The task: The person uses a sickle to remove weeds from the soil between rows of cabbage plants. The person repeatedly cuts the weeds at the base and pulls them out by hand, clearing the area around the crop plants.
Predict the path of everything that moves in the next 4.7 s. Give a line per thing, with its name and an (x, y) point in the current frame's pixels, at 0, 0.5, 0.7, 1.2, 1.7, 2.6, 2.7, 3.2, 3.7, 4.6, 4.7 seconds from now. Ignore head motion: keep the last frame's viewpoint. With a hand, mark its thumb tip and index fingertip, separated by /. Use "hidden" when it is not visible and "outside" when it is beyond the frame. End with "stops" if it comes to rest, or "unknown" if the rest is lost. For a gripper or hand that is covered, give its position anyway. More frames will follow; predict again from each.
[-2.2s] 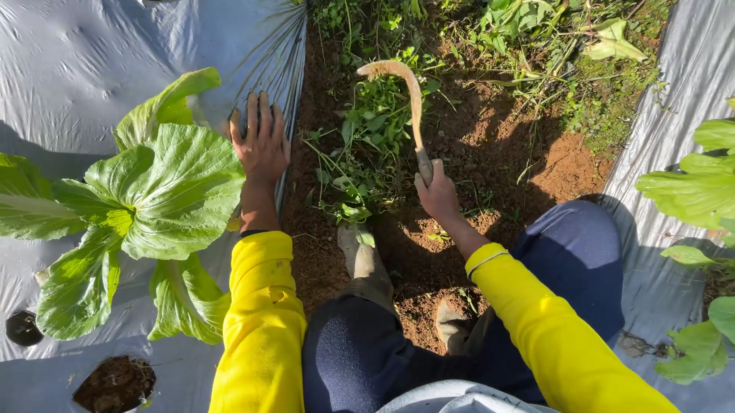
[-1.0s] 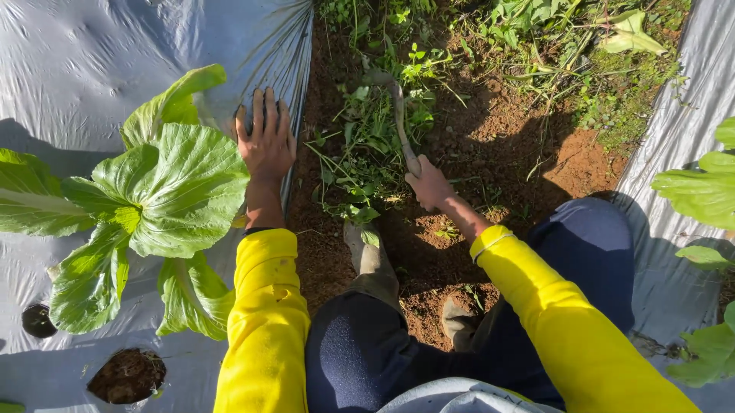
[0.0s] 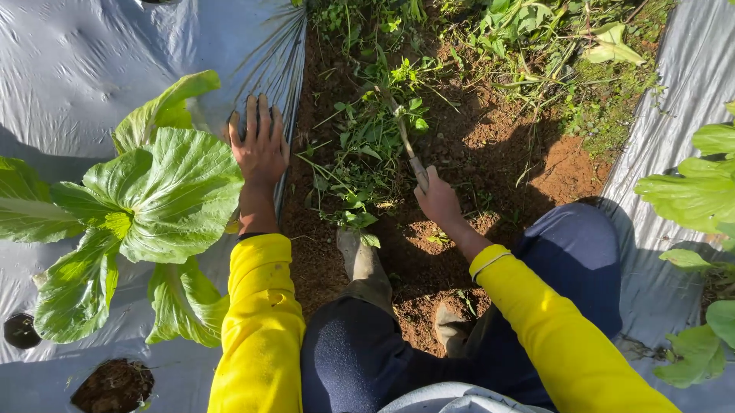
curved sickle with wooden handle: (404, 138) (394, 127) (419, 143) (395, 125) (428, 129) (409, 79) (400, 77) (439, 147) (419, 154) (475, 111) (469, 108)
left hand: (281, 129)/(277, 107) (281, 129)/(276, 104) (283, 129)/(278, 105) (282, 127)/(277, 104) (283, 130)/(278, 104) (282, 128)/(278, 105) (282, 128)/(278, 105) (282, 127)/(278, 105) (283, 127)/(279, 103) (304, 107)/(289, 90) (328, 121)/(318, 101)
right hand: (417, 187)/(429, 168) (406, 172)/(416, 151) (432, 195)/(445, 175) (405, 166)/(415, 147) (438, 181)/(447, 175) (425, 144)/(435, 135) (420, 135)/(430, 116) (450, 200)/(462, 179) (413, 206)/(432, 188) (470, 177)/(478, 166) (478, 172)/(479, 166)

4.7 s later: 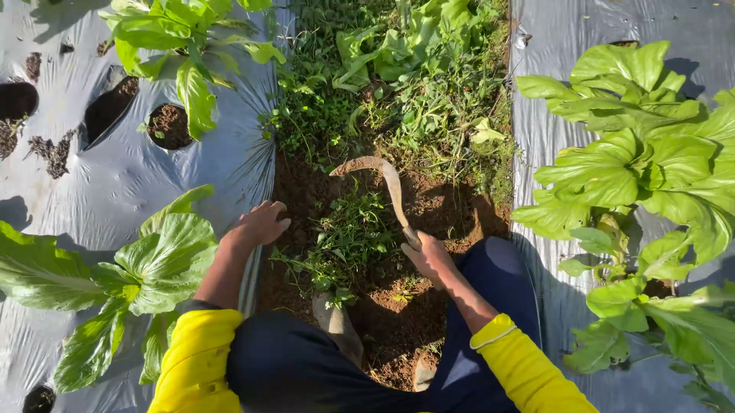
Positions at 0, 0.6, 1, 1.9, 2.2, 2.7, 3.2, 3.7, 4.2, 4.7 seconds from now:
curved sickle with wooden handle: (396, 197) (379, 221) (387, 210) (389, 213) (384, 218) (382, 218) (385, 216) (389, 214) (393, 210) (394, 208)
left hand: (290, 220)/(284, 209) (333, 179)/(323, 168) (353, 180)/(341, 168) (391, 183)/(364, 144) (393, 185)/(359, 145) (384, 176)/(359, 150) (375, 167)/(355, 139) (371, 160)/(346, 133) (365, 156)/(330, 126) (358, 150)/(321, 124)
right hand: (415, 241)/(418, 238) (390, 259)/(403, 263) (393, 256)/(406, 261) (383, 267)/(385, 268) (377, 274)/(380, 276) (374, 280)/(374, 281) (377, 279)/(373, 275) (379, 278)/(374, 276) (381, 273)/(377, 272) (383, 271)/(379, 270)

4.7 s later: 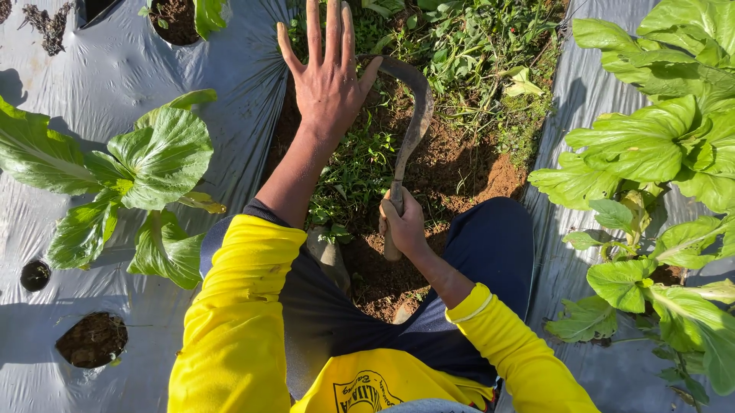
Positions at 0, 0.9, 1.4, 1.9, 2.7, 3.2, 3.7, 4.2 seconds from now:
curved sickle with wooden handle: (411, 138) (430, 133) (402, 141) (400, 143) (403, 142) (405, 139) (409, 137) (411, 137)
left hand: (385, 54)/(346, 8) (349, 38)/(333, 71) (332, 27)/(387, 56) (332, 28)/(390, 60) (356, 43)/(400, 72) (360, 40)/(403, 76) stops
right hand: (384, 202)/(381, 202) (393, 193)/(394, 187) (379, 206)/(382, 205) (378, 204)/(387, 209) (379, 205)/(388, 210) (379, 204)/(390, 211) (384, 198)/(387, 202) (387, 196)/(395, 205)

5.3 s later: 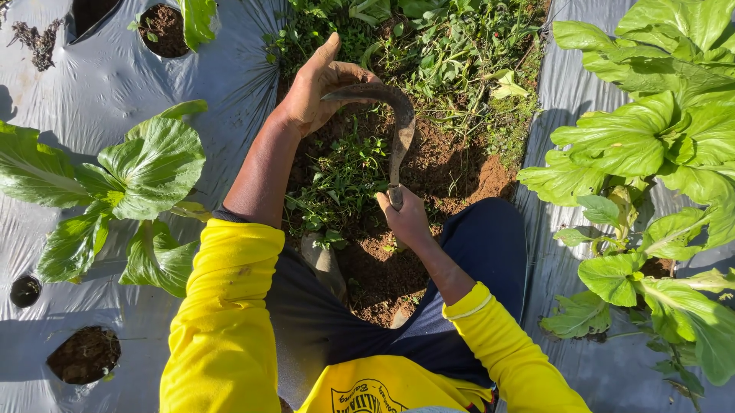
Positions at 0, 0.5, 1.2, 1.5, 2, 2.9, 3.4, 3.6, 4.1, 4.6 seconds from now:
curved sickle with wooden handle: (401, 142) (404, 140) (407, 138) (406, 138) (409, 136) (417, 133) (421, 130) (419, 131) (418, 131) (409, 136)
left hand: (333, 40)/(377, 78) (330, 39)/(375, 74) (329, 42)/(367, 68) (329, 43)/(365, 71) (331, 43)/(365, 69) (324, 42)/(356, 62) (352, 63)/(349, 67) (363, 74)/(350, 70) (340, 66)/(338, 64) (329, 55)/(335, 71)
right hand: (380, 200)/(384, 206) (382, 196)/(390, 207) (385, 193)/(393, 206) (384, 193)/(393, 205) (387, 192)/(395, 204) (391, 190)/(398, 202) (392, 188)/(400, 198) (389, 190)/(396, 197) (391, 190)/(396, 196) (397, 188)/(402, 193)

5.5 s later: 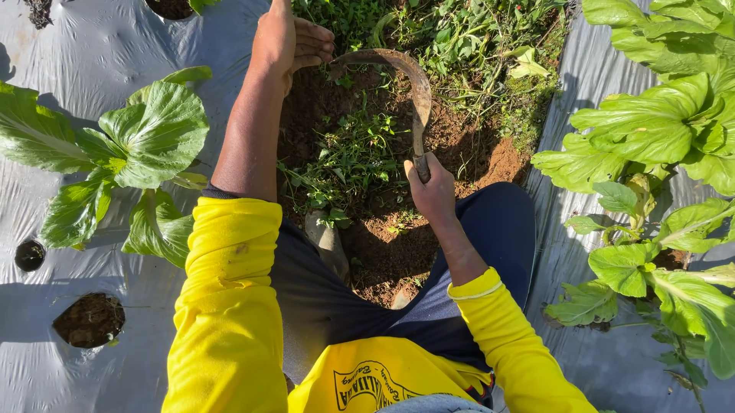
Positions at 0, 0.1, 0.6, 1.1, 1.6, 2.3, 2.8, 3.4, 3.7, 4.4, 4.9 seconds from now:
curved sickle with wooden handle: (420, 115) (420, 114) (432, 128) (436, 113) (408, 157) (476, 142) (479, 147) (483, 133) (475, 147) (473, 125) (464, 125)
bunch of weeds with pale leaf: (491, 68) (491, 68) (491, 68) (491, 68) (491, 68) (497, 59) (488, 58) (453, 54) (421, 70) (429, 68) (434, 66)
left hand: outside/(332, 37) outside/(309, 13) (300, 67)/(293, 73) (334, 82)/(334, 76) (400, 86)/(405, 77) (487, 93)/(494, 89) (451, 85)/(473, 85) (437, 98)/(444, 85) (400, 95)/(395, 93) (417, 107)/(414, 94) (420, 95)/(425, 82)
right hand: (406, 167)/(415, 178) (409, 167)/(413, 174) (404, 169)/(424, 154) (406, 150)/(425, 142) (388, 191)/(404, 178) (438, 164)/(458, 162) (442, 178)/(462, 173) (446, 162)/(467, 155) (433, 172)/(455, 168) (438, 150)/(457, 145) (429, 145)/(446, 144)

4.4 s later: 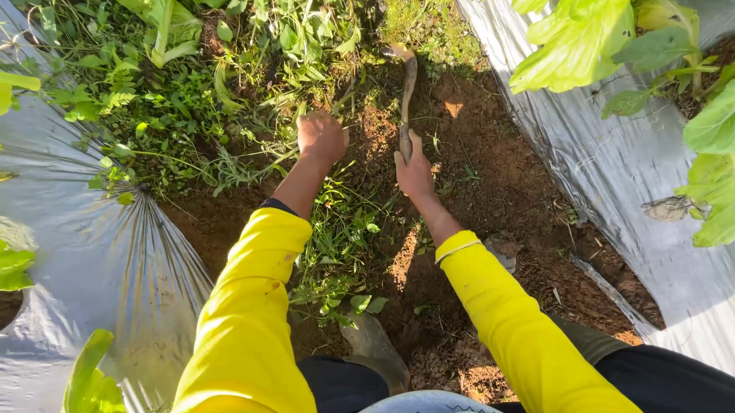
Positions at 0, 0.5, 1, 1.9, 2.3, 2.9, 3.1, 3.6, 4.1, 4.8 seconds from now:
curved sickle with wooden handle: (407, 100) (397, 107) (389, 106) (408, 147) (390, 173) (413, 133) (428, 102) (420, 100) (417, 98) (410, 102)
left hand: (338, 134)/(322, 124) (331, 123)/(322, 106) (335, 128)/(325, 110) (326, 126)/(319, 119) (327, 130)/(315, 122) (317, 146)/(323, 116) (323, 145)/(322, 114) (332, 131)/(313, 120) (336, 130)/(311, 122) (336, 127)/(312, 123)
right hand: (397, 154)/(409, 131) (385, 157)/(397, 139) (376, 153)/(388, 136) (395, 199)/(406, 182) (381, 229)/(392, 209) (400, 190)/(411, 172) (410, 159)/(428, 140) (410, 161)/(424, 138) (411, 152)/(425, 130) (398, 156)/(412, 136)

